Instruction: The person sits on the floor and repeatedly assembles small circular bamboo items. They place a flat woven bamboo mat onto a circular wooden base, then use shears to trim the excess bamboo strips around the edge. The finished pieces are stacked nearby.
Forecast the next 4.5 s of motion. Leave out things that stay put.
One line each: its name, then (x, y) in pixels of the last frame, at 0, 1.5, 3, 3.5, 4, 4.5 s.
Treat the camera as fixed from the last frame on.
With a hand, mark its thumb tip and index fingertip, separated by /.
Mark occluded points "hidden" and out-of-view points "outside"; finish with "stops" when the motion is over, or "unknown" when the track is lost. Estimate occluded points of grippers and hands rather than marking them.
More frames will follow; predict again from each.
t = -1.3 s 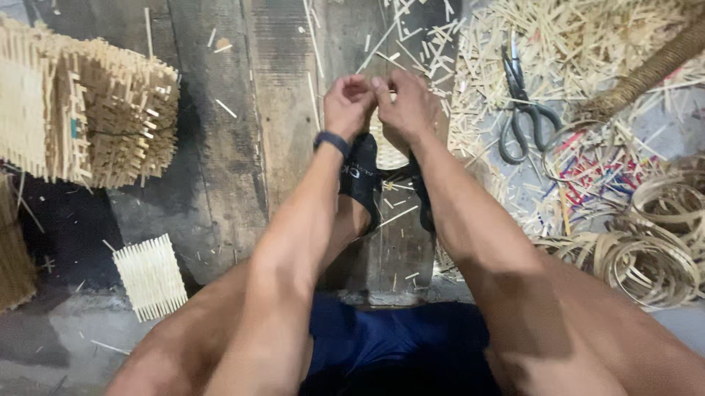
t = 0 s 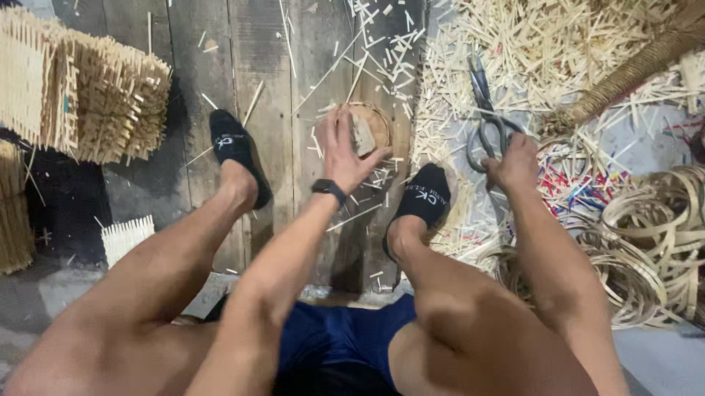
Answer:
large metal shears: (488, 119) (417, 127) (408, 122) (406, 123) (420, 123) (415, 119)
round wooden base with block handle: (363, 132) (379, 128) (378, 124) (374, 120) (373, 111) (368, 110)
round woven bamboo tray: (369, 129) (368, 132) (360, 126) (356, 121) (367, 117) (366, 118)
left hand: (381, 151)/(341, 109) (349, 153)/(375, 118) (352, 140)/(343, 91) (368, 142)/(353, 98) (370, 147)/(379, 115) (374, 152)/(386, 132)
right hand: (482, 160)/(513, 134) (439, 132)/(452, 124) (426, 131)/(444, 124) (425, 139)/(440, 123) (431, 141)/(453, 126) (435, 136)/(454, 123)

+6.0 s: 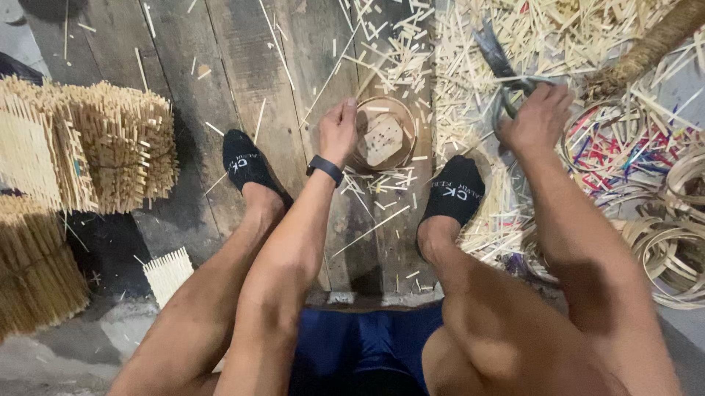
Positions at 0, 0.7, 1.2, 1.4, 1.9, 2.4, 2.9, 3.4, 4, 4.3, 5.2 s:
round wooden base with block handle: (382, 134) (382, 134) (401, 142) (399, 141) (399, 137) (410, 136) (433, 140) (414, 136) (395, 123) stops
round woven bamboo tray: (382, 132) (399, 140) (399, 140) (398, 138) (399, 134) (401, 114) (348, 115) hidden hidden hidden hidden
woven bamboo mat: hidden hidden hidden hidden hidden hidden (27, 144) (27, 144) (29, 141) (35, 126) (80, 144)
left hand: (354, 95)/(352, 95) (401, 96)/(399, 92) (370, 141)/(370, 140) (371, 141)/(370, 140) (379, 147)/(381, 141) (390, 117)/(389, 107) (322, 73)/(327, 80) (397, 112)/(402, 128) (94, 107)/outside (72, 146)/(62, 153) (76, 173)/(74, 178)
right hand: (505, 112)/(544, 78) (422, 122)/(430, 124) (431, 140)/(434, 138) (430, 137)/(432, 137) (421, 150)/(424, 151) (398, 155)/(426, 125) (459, 149)/(446, 132) (441, 144)/(423, 123) (433, 134)/(428, 143) stops

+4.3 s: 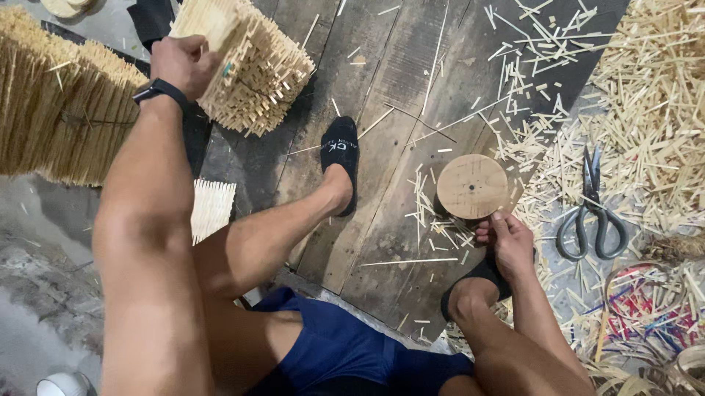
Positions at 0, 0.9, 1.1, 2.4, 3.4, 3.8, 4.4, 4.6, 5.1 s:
woven bamboo mat: (207, 22) (221, 54) (207, 42) (448, 181) (473, 186) stops
thin bamboo ring: hidden hidden hidden hidden hidden hidden (499, 159) (500, 162) (482, 170)
left hand: (214, 52)/(201, 52) (199, 73)/(192, 76) (148, 24)/(145, 32) (418, 167)/(408, 154) (532, 152)/(526, 141) (564, 144)/(535, 201) (461, 105)/(479, 120) (477, 124)/(467, 145) (446, 142)/(444, 145)
right hand: (496, 214)/(486, 219) (496, 214)/(487, 216) (501, 213)/(491, 215) (509, 210)/(530, 201) outside (561, 217)/(561, 206) (585, 153)/(546, 166) (549, 148)/(539, 177) (515, 186)/(515, 187)

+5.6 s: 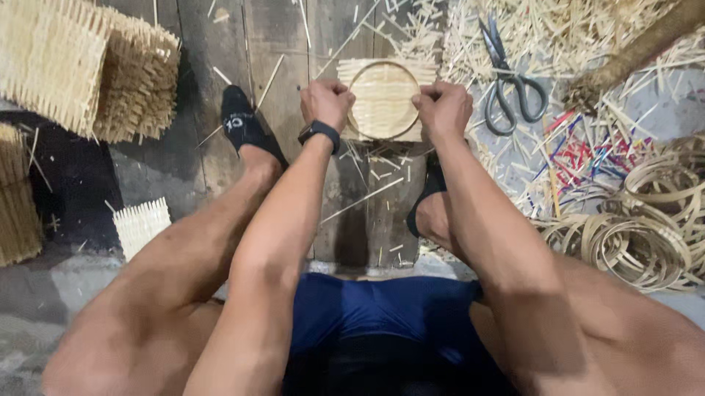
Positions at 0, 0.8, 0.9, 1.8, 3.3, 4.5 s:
left hand: (349, 95)/(344, 90) (352, 98)/(346, 90) (352, 98)/(346, 90) (391, 65)/(391, 52) (384, 60)/(385, 57) (382, 145)/(388, 129)
right hand: (416, 96)/(423, 88) (414, 92)/(420, 84) (412, 91)/(418, 83) (375, 131)/(374, 146) (390, 52)/(392, 66) (502, 122)/(520, 107)

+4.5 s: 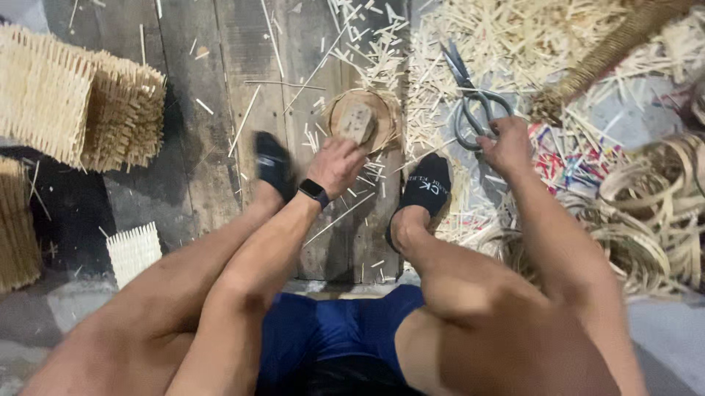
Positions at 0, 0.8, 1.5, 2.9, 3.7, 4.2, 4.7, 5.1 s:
large metal shears: (470, 97) (430, 131) (426, 125) (434, 118) (429, 120) (430, 118) (464, 103) (479, 102)
round wooden base with block handle: (360, 121) (366, 124) (365, 123) (364, 123) (366, 122) (366, 123) (370, 124) (374, 139)
thin bamboo ring: (363, 121) (364, 122) (363, 121) (361, 121) (364, 119) (366, 121) (368, 123) (373, 139)
left hand: (361, 163)/(365, 148) (385, 151)/(351, 96) (381, 145)/(359, 96) (369, 149)/(363, 110) (376, 149)/(364, 100) (374, 142)/(348, 101) (378, 144)/(360, 102) (366, 103)/(363, 107)
right hand: (475, 136)/(490, 122) (435, 148)/(457, 128) (445, 132)/(459, 123) (452, 130)/(469, 122) (452, 132)/(466, 128) (451, 131)/(467, 119) (462, 126)/(490, 123) (409, 135)/(411, 131)

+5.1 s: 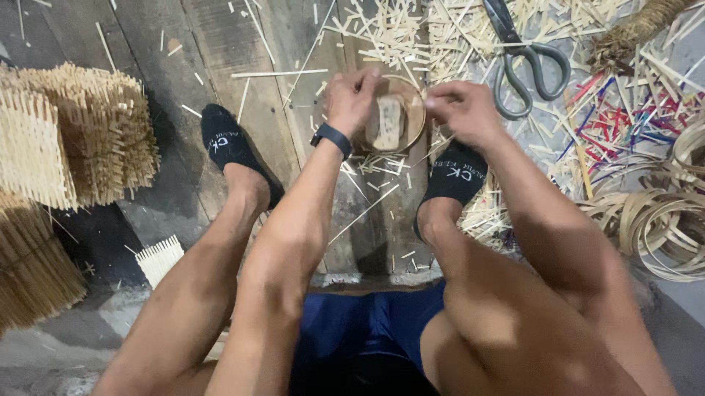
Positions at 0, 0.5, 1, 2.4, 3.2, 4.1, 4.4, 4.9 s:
round wooden base with block handle: (390, 117) (390, 117) (391, 121) (410, 123) (441, 134) (441, 128) (442, 128) (410, 133)
woven bamboo mat: hidden hidden hidden (390, 106) (339, 115) (362, 93) (317, 27) hidden
thin bamboo ring: (390, 114) (393, 121) (391, 119) (391, 103) (339, 115) (362, 93) (317, 27) hidden
left hand: (377, 73)/(373, 76) (392, 68)/(387, 65) (361, 113)/(357, 112) (369, 112)/(371, 92) (283, 83)/(333, 88) (329, 80)/(329, 86) (275, 23)/(283, 22) (400, 107)/(406, 115)
right hand: (432, 104)/(434, 98) (423, 102)/(426, 105) (424, 115)/(428, 118) (396, 126)/(405, 109) (478, 124)/(436, 126) (480, 113)/(440, 121) (480, 112)/(442, 119) (450, 122)/(420, 109)

